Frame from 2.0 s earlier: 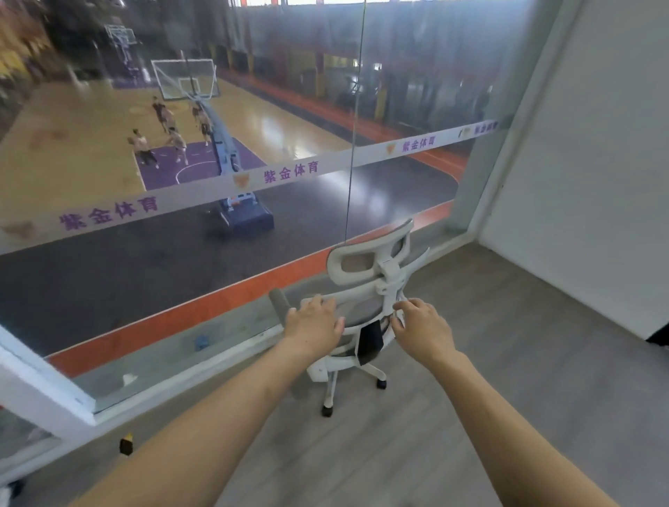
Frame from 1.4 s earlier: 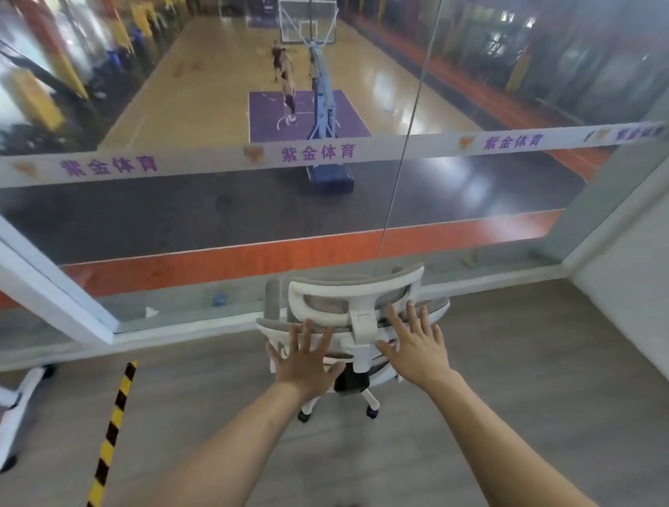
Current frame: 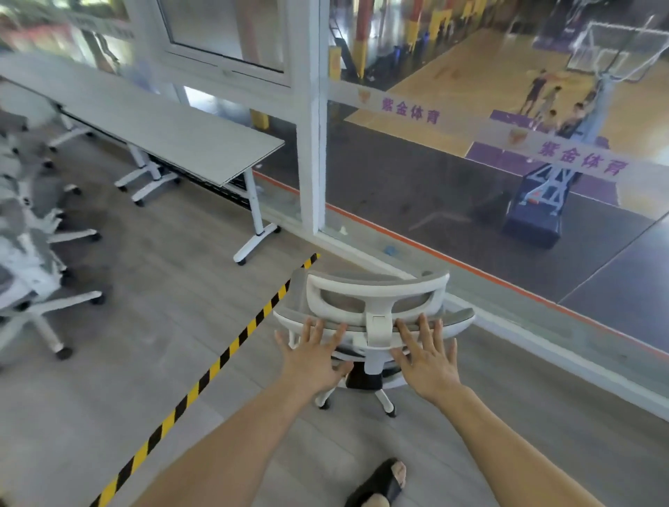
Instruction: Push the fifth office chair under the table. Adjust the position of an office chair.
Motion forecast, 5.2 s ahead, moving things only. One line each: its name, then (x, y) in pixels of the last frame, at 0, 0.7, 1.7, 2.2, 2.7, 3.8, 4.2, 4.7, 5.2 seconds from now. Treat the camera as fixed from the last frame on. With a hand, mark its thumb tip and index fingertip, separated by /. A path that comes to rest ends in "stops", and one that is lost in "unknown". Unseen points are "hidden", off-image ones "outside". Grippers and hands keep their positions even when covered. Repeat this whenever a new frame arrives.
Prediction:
white office chair with grey mesh: (368, 329) (222, 316) (120, 251) (126, 247) (126, 247) hidden hidden hidden hidden
left hand: (352, 358)/(343, 320) (190, 334)/(169, 308) (70, 236)/(45, 225) outside outside outside outside outside outside
right hand: (395, 345)/(401, 319) (225, 300)/(225, 281) (104, 224)/(100, 200) (10, 232)/(14, 231) outside outside outside outside outside

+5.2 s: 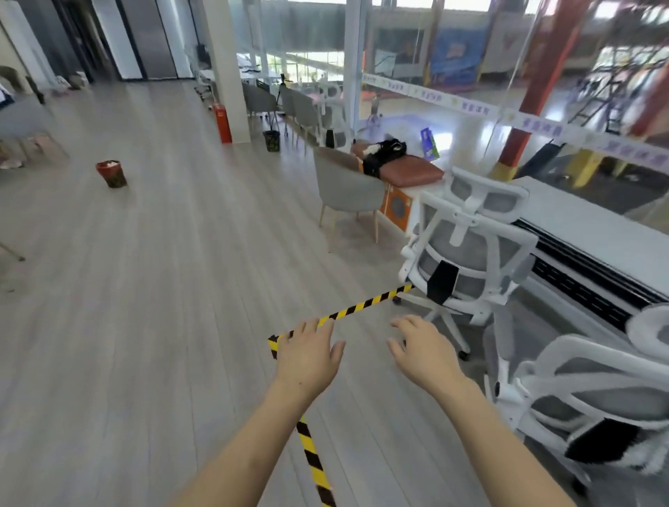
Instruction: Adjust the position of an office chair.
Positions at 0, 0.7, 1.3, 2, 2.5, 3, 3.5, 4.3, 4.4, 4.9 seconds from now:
white office chair with grey mesh: (465, 256) (465, 256) (460, 240) (447, 238) (451, 245) (454, 247) (465, 241) stops
left hand: (340, 339)/(329, 323) (418, 207)/(416, 200) (470, 171)/(477, 166) (449, 165)/(458, 163) (446, 175)/(441, 162) (450, 180)/(442, 167) (462, 177)/(453, 167) (465, 174)/(458, 163) stops
right hand: (393, 337)/(392, 323) (460, 220)/(465, 216) (495, 185)/(501, 181) (466, 178)/(474, 178) (471, 195)/(504, 202) (471, 200)/(506, 205) (485, 195)/(519, 200) stops

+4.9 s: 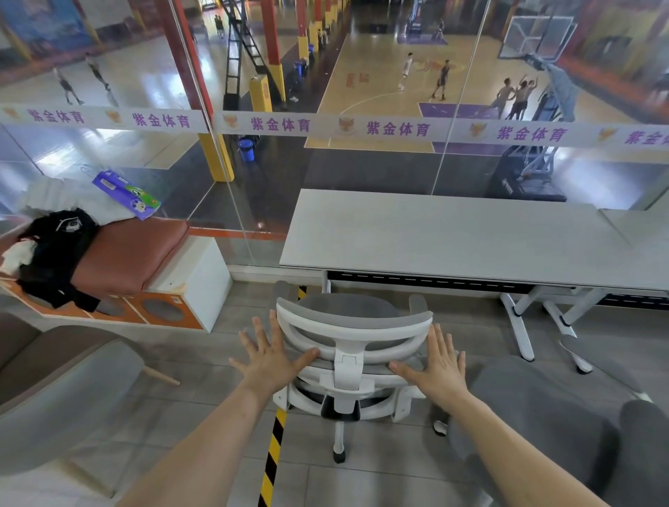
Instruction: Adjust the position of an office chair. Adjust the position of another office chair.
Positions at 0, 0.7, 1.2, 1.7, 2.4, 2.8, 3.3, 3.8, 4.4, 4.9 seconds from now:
white office chair with grey mesh: (570, 434) (570, 434) (570, 434) (570, 434) (570, 434) (570, 434) (570, 434) (641, 474) (657, 502) outside
left hand: (321, 347)/(271, 310) (322, 352)/(273, 314) (319, 351)/(271, 313) (314, 353)/(280, 330) outside/(498, 454) outside outside outside outside outside
right hand: (392, 361)/(430, 321) (395, 367)/(432, 325) (394, 365)/(431, 325) (413, 372)/(429, 342) outside outside outside outside outside outside

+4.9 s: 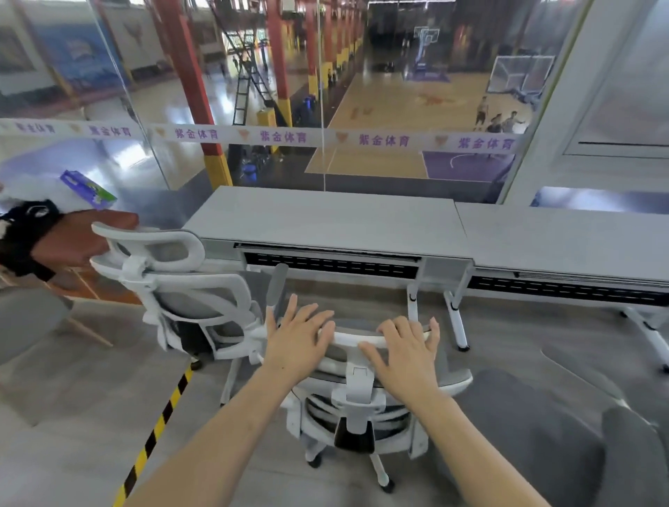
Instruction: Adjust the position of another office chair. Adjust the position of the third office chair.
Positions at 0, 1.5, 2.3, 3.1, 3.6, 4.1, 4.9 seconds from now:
white office chair with grey mesh: (361, 392) (355, 348) (350, 315) stops
left hand: (329, 321)/(330, 310) (324, 309)/(290, 282) (318, 276)/(290, 250) (317, 274)/(288, 253) (311, 297)/(305, 293) (442, 379)/(432, 355) outside
right hand: (367, 341)/(381, 340) (387, 313)/(420, 289) (373, 282)/(406, 266) (372, 283)/(406, 265) (388, 305)/(395, 297) (524, 435)/(528, 413) outside

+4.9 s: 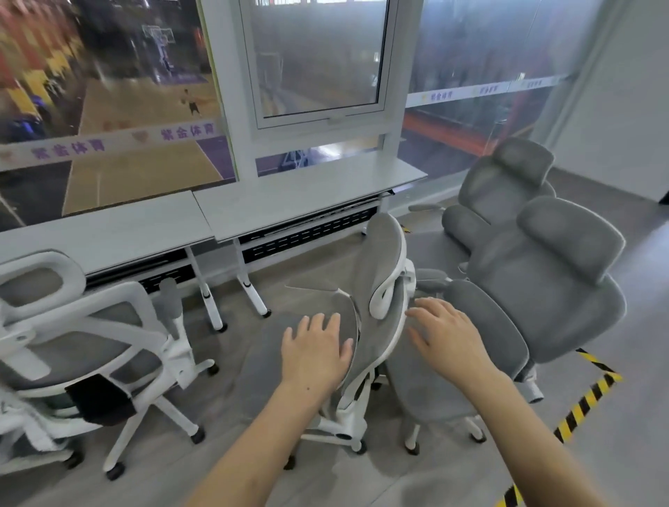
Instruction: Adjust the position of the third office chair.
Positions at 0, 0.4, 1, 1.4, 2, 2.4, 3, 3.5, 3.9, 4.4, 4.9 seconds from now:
white office chair with grey mesh: (350, 335) (350, 335) (360, 331) (364, 345) (342, 354) (337, 357) (322, 348) (305, 320) (292, 297) (282, 286) (276, 280)
left hand: (346, 337)/(333, 313) (390, 276)/(376, 266) (397, 264)/(382, 256) (373, 287)/(368, 278) (309, 314)/(311, 298) (332, 328)/(271, 328) (309, 319)/(247, 312) (287, 285)/(231, 280) (278, 257)/(228, 253) (265, 245)/(219, 240) (254, 239)/(212, 235)
right hand: (413, 332)/(411, 318) (431, 267)/(427, 260) (405, 244)/(389, 237) (402, 261)/(389, 253) (360, 294)/(353, 282) (380, 305)/(386, 263) (358, 299)/(371, 265) (334, 267)/(344, 242) (318, 244)/(328, 223) (304, 230)/(314, 214) (295, 224)/(305, 208)

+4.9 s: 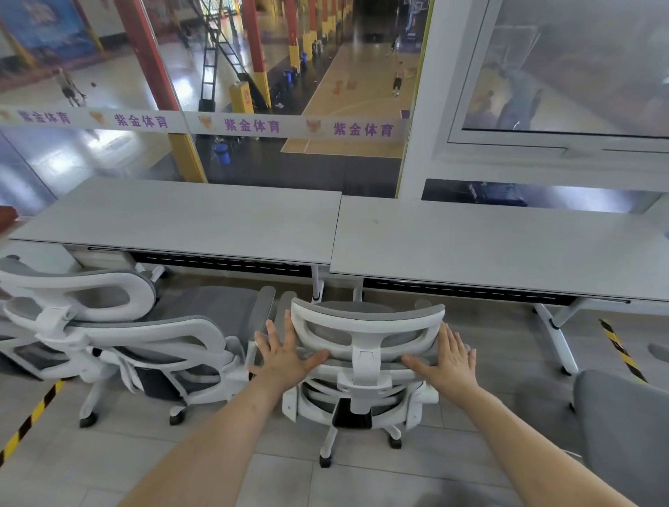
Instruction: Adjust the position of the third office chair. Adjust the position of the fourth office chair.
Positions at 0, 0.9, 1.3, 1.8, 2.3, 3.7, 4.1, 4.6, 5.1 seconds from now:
white office chair with grey mesh: (361, 371) (355, 363) (356, 365) (354, 364) stops
left hand: (331, 351)/(287, 312) (321, 344)/(281, 304) (323, 346)/(281, 307) (319, 345)/(281, 306) (319, 357)/(291, 327) unknown
right hand: (405, 354)/(441, 320) (396, 347)/(433, 315) (397, 347)/(434, 315) (393, 348)/(431, 317) (410, 361)/(427, 338) unknown

